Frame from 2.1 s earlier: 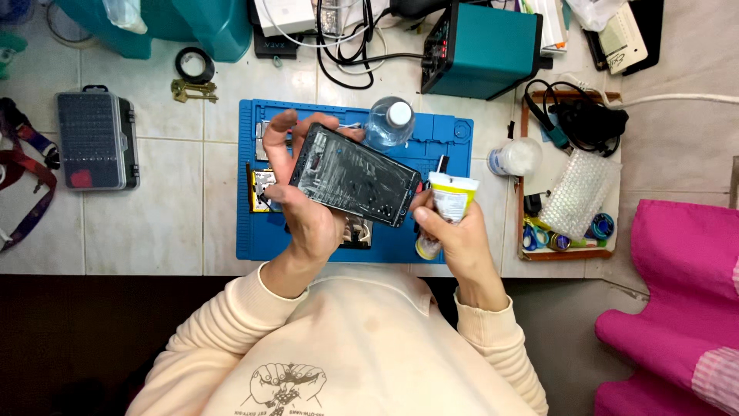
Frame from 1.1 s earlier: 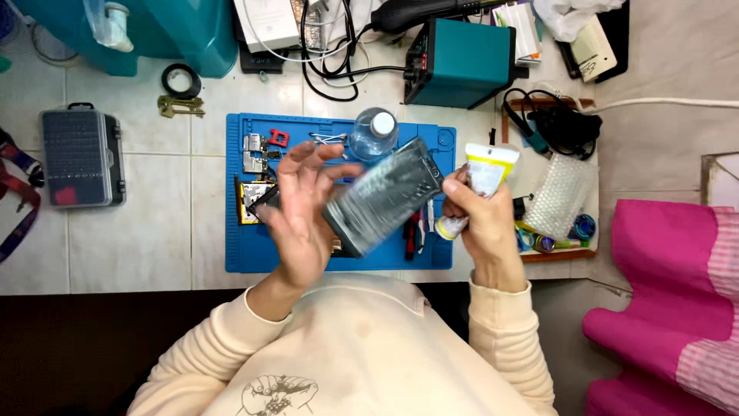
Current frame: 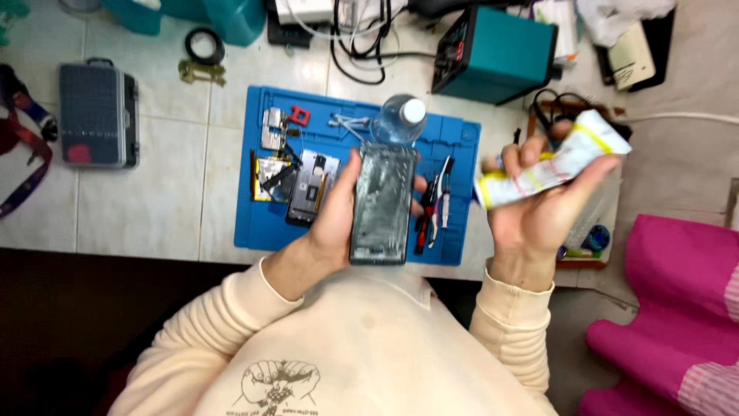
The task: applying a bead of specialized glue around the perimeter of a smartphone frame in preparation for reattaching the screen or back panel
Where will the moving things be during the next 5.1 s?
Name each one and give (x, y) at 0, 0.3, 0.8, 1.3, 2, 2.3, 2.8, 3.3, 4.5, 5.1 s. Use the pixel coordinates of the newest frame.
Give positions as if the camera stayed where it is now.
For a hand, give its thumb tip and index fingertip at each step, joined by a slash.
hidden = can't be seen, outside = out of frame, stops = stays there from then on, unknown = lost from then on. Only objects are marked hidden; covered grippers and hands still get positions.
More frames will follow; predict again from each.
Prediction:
white and yellow glue tube: (551, 171) (537, 205) (497, 223) (492, 226) (500, 228) (496, 230) (493, 233) (484, 228) (484, 211) (481, 202)
left hand: (355, 150)/(416, 160) (343, 146)/(411, 151) (340, 148)/(407, 160) (340, 148)/(407, 162) (341, 148)/(408, 163) (342, 148)/(409, 168) (343, 147)/(409, 167) (344, 151)/(408, 165) (345, 156)/(408, 165) (346, 162)/(406, 171)
right hand: (616, 166)/(559, 133) (614, 190)/(528, 185) (570, 184)/(494, 225) (552, 185)/(492, 231) (570, 202)/(488, 227) (564, 208)/(485, 229) (560, 212)/(482, 228) (546, 206)/(478, 186) (542, 191)/(478, 215) (534, 180)/(482, 156)

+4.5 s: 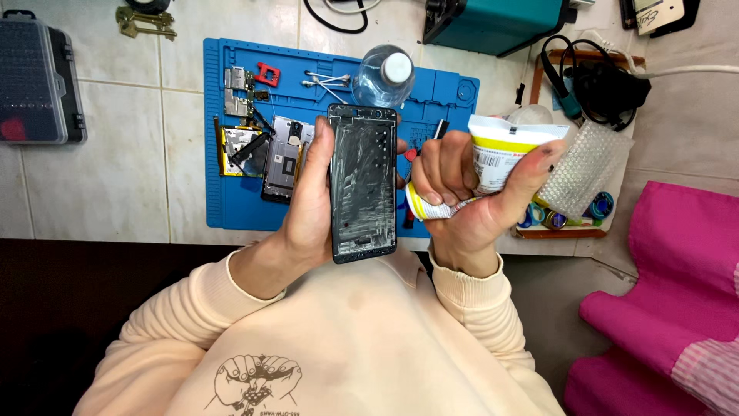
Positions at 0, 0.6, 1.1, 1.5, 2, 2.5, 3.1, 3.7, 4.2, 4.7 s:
black smartphone frame: (363, 184) (365, 187) (349, 168) (316, 148) (314, 156) (323, 167) (334, 189) (338, 195) stops
white and yellow glue tube: (480, 186) (477, 176) (601, 154) (615, 162) (506, 159) (438, 187) (441, 182) (426, 146) stops
left hand: (319, 123)/(392, 132) (321, 130)/(391, 139) (291, 106)/(373, 106) (238, 86)/(331, 73) (239, 85)/(350, 86) (255, 103)/(365, 105) (285, 143)/(344, 94) (287, 149)/(352, 103) (298, 158)/(356, 107) (298, 159)/(350, 102)
right hand: (551, 162)/(472, 189) (539, 148)/(479, 121) (694, 186)/(618, 142) (693, 196)/(647, 145) (483, 184)/(505, 127) (444, 191)/(438, 181) (451, 168)/(433, 149) (399, 141)/(410, 144) (397, 149)/(418, 153) (392, 147)/(414, 155)

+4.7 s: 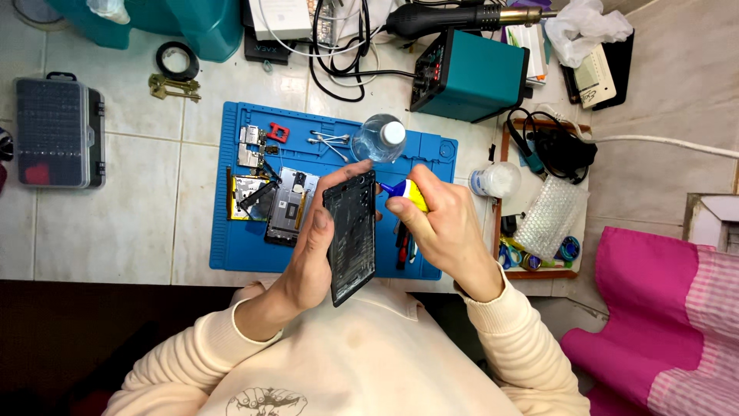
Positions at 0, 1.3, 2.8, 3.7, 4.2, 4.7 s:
white and yellow glue tube: (417, 200) (412, 202) (413, 199) (412, 207) (410, 217) (410, 215)
left hand: (324, 209)/(361, 162) (328, 204)/(360, 154) (327, 197)/(364, 160) (321, 192)/(361, 159) (325, 193)/(363, 159) (322, 200)/(363, 160)
right hand: (394, 198)/(411, 204) (387, 200)/(405, 206) (388, 195)/(406, 202) (387, 207)/(408, 214) (386, 216)/(406, 223) (388, 212)/(403, 222)

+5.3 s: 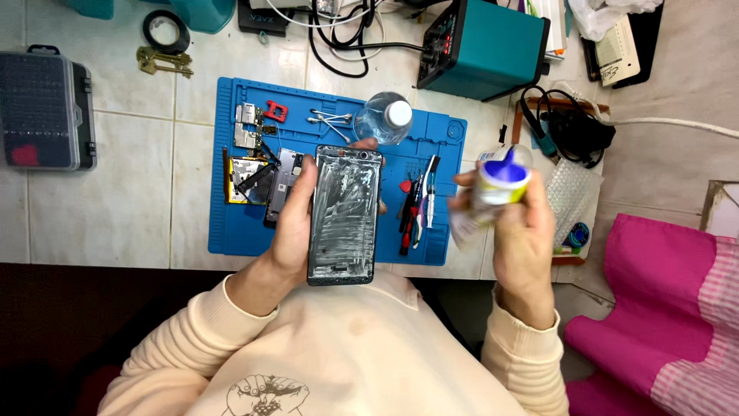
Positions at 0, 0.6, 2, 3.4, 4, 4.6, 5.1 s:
black smartphone frame: (344, 215) (348, 233) (358, 233) (339, 210) (344, 209) (345, 213) (353, 214)
white and yellow glue tube: (491, 199) (456, 237) (450, 240) (483, 210) (432, 250) (435, 249) (415, 256)
left hand: (311, 162)/(371, 149) (323, 168)/(392, 162) (342, 177)/(400, 169) (301, 151)/(362, 136) (301, 153)/(363, 130) (308, 156)/(367, 139) (319, 167)/(371, 143)
right hand: (511, 204)/(488, 177) (436, 251)/(444, 204) (439, 249)/(432, 215) (463, 232)/(499, 193) (451, 248)/(435, 244) (428, 261)/(447, 208) (407, 258)/(406, 205)

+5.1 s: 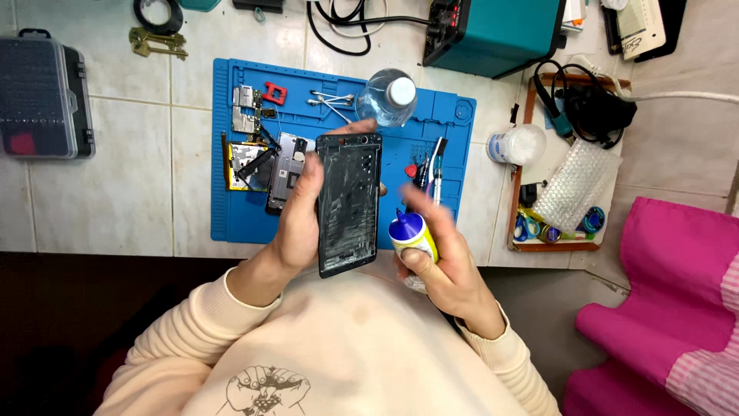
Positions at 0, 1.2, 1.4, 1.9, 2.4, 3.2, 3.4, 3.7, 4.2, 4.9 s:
white and yellow glue tube: (416, 246) (412, 239) (411, 240) (412, 229) (409, 224) (405, 229) (405, 229) (407, 231) (409, 235) (407, 262)
left hand: (310, 155)/(367, 128) (321, 170)/(373, 136) (321, 173)/(373, 136) (328, 183)/(377, 140) (329, 183)/(376, 138) (333, 179)/(377, 142) (331, 177)/(375, 140) (331, 174)/(376, 140) (324, 171)/(370, 135) (303, 148)/(365, 123)
right hand: (407, 249)/(406, 193) (400, 239)/(398, 223) (399, 240)/(397, 225) (397, 229)/(399, 220) (393, 223)/(397, 218) (389, 226)/(401, 230) (387, 228)/(399, 234) (390, 230)/(401, 238) (397, 229)/(402, 241) (398, 255)/(394, 262)

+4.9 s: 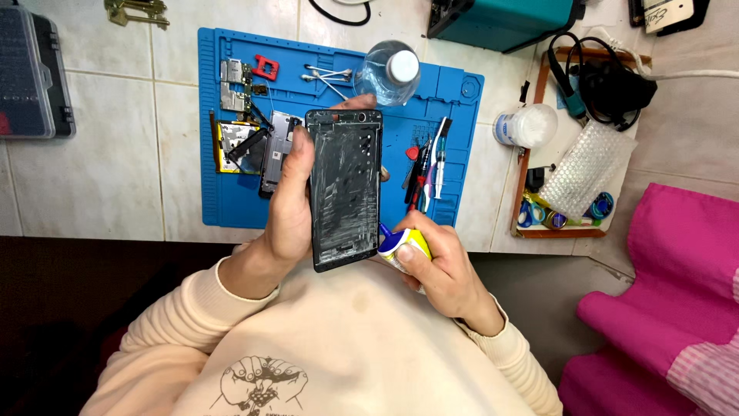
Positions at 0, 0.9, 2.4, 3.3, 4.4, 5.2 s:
white and yellow glue tube: (410, 252) (414, 256) (420, 243) (414, 241) (412, 232) (420, 239)
right hand: (400, 246)/(396, 251) (402, 251)/(405, 261) (408, 237)/(414, 247) (403, 237)/(407, 246) (400, 227)/(405, 236) (418, 236)/(410, 237)

